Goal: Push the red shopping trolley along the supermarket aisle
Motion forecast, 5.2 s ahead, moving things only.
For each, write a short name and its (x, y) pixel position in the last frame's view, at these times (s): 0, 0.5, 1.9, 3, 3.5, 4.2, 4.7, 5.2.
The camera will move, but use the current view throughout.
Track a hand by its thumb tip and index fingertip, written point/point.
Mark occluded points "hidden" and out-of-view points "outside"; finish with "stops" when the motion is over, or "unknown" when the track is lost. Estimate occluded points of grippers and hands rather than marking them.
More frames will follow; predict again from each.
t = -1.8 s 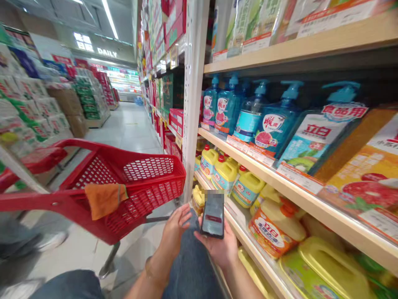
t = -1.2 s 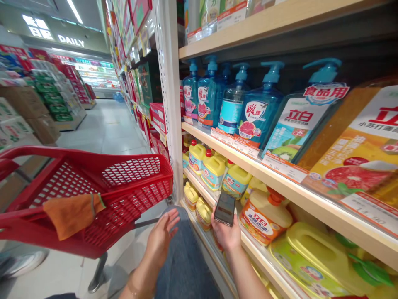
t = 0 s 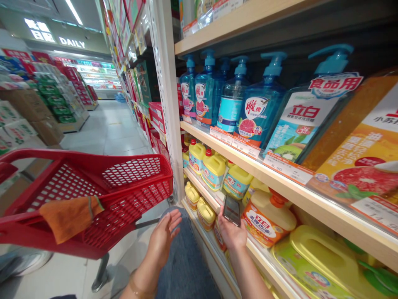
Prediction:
red shopping trolley: (96, 200) (96, 200) (105, 195) (94, 203) (66, 201) (52, 207) (57, 206) (73, 201)
orange cleaning cloth: (70, 217) (70, 217) (68, 219) (60, 224) (75, 207) (89, 204) (83, 205) (98, 200)
left hand: (170, 213)/(177, 210) (161, 218)/(168, 214) outside outside (9, 226)/(3, 232) (17, 233)/(3, 215) (53, 214)/(48, 199) outside

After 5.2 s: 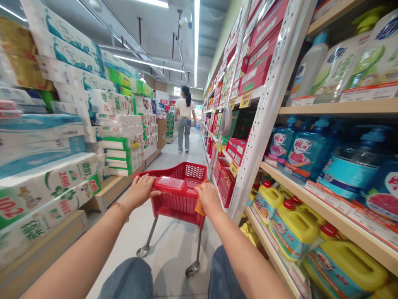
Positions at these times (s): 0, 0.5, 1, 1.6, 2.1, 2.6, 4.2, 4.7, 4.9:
red shopping trolley: (180, 194) (182, 192) (180, 197) (179, 197) (177, 200) (174, 198) (173, 205) stops
orange cleaning cloth: (200, 203) (174, 177) (201, 199) (172, 199) (203, 196) (178, 206) (210, 199) (182, 201) (195, 197)
left hand: (159, 189)/(156, 178) (160, 192)/(161, 186) (165, 196)/(164, 185) (166, 201)/(163, 196) (163, 210)/(162, 194) (173, 213)/(176, 201) (164, 204)/(170, 197) (167, 207)/(174, 199) (157, 207)/(165, 200)
right hand: (196, 188)/(200, 190) (150, 194)/(161, 178) (191, 201)/(198, 181) (161, 211)/(165, 185) (201, 196)/(203, 180) (183, 211)/(172, 192) (212, 201)/(206, 192) (185, 202)/(182, 195) (201, 200)/(195, 193)

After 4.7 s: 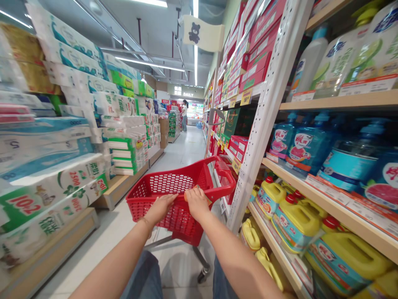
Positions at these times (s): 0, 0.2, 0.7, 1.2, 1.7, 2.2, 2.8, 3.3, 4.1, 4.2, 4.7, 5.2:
red shopping trolley: (179, 202) (180, 202) (190, 200) (195, 197) (196, 196) (197, 197) (192, 198) (189, 202) (191, 201) (191, 201) (191, 199) (189, 194)
orange cleaning cloth: (187, 197) (199, 193) (207, 193) (186, 208) (194, 207) (187, 219) (202, 213) (196, 226) (195, 230) (188, 230) (191, 234) (212, 228)
left hand: (172, 203)/(179, 195) (163, 203)/(170, 197) (164, 207)/(167, 205) (167, 214)/(166, 217) (162, 226)/(170, 220) (178, 228)/(183, 222) (171, 223)/(168, 223) (178, 228)/(176, 230) (172, 227)/(175, 220) (173, 227)/(176, 220) (176, 219)/(183, 212) (188, 209)/(195, 202)
right hand: (189, 198)/(186, 192) (204, 196)/(198, 189) (209, 195)/(204, 189) (189, 206)/(184, 201) (196, 206)/(192, 198) (190, 219)/(184, 211) (208, 221)/(199, 215) (197, 233)/(193, 228) (197, 228)/(194, 226) (190, 229)/(188, 227) (192, 231)/(188, 227) (214, 224)/(207, 219)

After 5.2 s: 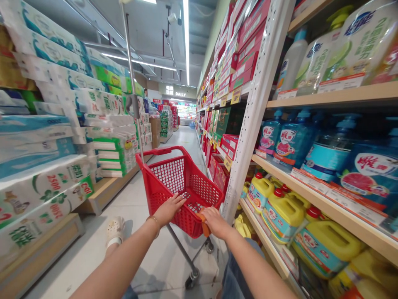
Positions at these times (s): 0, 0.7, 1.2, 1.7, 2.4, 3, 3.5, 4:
red shopping trolley: (180, 193) (175, 192) (177, 193) (177, 196) (180, 198) (180, 201) stops
orange cleaning cloth: (204, 224) (188, 222) (205, 221) (189, 206) (196, 207) (183, 210) (188, 208) (167, 209)
left hand: (179, 208)/(186, 200) (179, 210)/(187, 203) (161, 198)/(172, 190) (162, 201)/(173, 194) (162, 192)/(161, 194) (162, 196)/(161, 197) (137, 194)/(131, 186) (135, 195)/(129, 191)
right hand: (206, 221)/(199, 216) (191, 215)/(189, 208) (206, 215)/(202, 208) (193, 206)/(189, 203) (197, 205)/(193, 200) (186, 205)/(181, 199) (190, 203)/(185, 198) (168, 203)/(166, 196)

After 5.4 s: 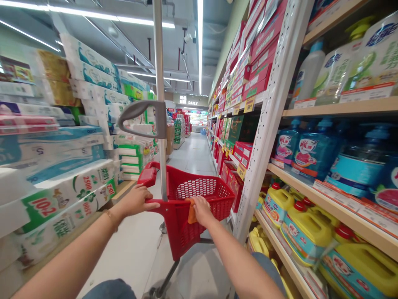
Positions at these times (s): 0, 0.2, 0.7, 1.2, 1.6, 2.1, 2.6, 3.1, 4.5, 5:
orange cleaning cloth: (192, 212) (177, 212) (187, 214) (198, 218) (188, 216) (204, 216) (207, 190) (203, 205) (187, 201) (202, 198)
left hand: (158, 204)/(149, 205) (162, 203)/(152, 207) (184, 204)/(173, 209) (184, 194)/(180, 199) (187, 192)/(185, 196) (172, 187)/(171, 178) (182, 200)/(181, 182) (179, 200)/(181, 184) (173, 202)/(173, 196) (175, 201)/(176, 197)
right hand: (196, 206)/(191, 198) (181, 207)/(178, 196) (192, 205)/(190, 194) (202, 213)/(199, 199) (189, 206)/(187, 201) (200, 210)/(197, 201) (191, 200)/(195, 187) (207, 203)/(204, 189) (185, 205)/(184, 188) (202, 199)/(200, 186)

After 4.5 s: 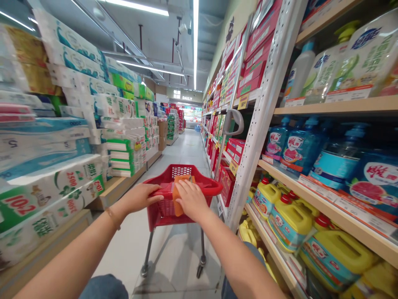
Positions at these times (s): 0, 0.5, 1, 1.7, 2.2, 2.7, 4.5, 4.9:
red shopping trolley: (179, 197) (181, 195) (182, 198) (189, 197) (189, 197) (179, 197) (178, 207) (181, 206)
orange cleaning cloth: (179, 195) (195, 192) (187, 194) (180, 202) (204, 197) (177, 196) (195, 203) (191, 204)
left hand: (164, 197)/(165, 191) (167, 196)/(168, 192) (166, 198)/(168, 192) (178, 205)/(176, 200) (176, 206)/(180, 194) (182, 200)/(180, 197) (170, 209)/(171, 211) (165, 210)/(162, 217)
right hand: (177, 200)/(177, 183) (195, 193)/(192, 181) (189, 198)/(185, 184) (181, 206)/(175, 191) (206, 200)/(199, 189) (180, 199)/(179, 190) (198, 204)/(196, 199) (194, 204)/(193, 203)

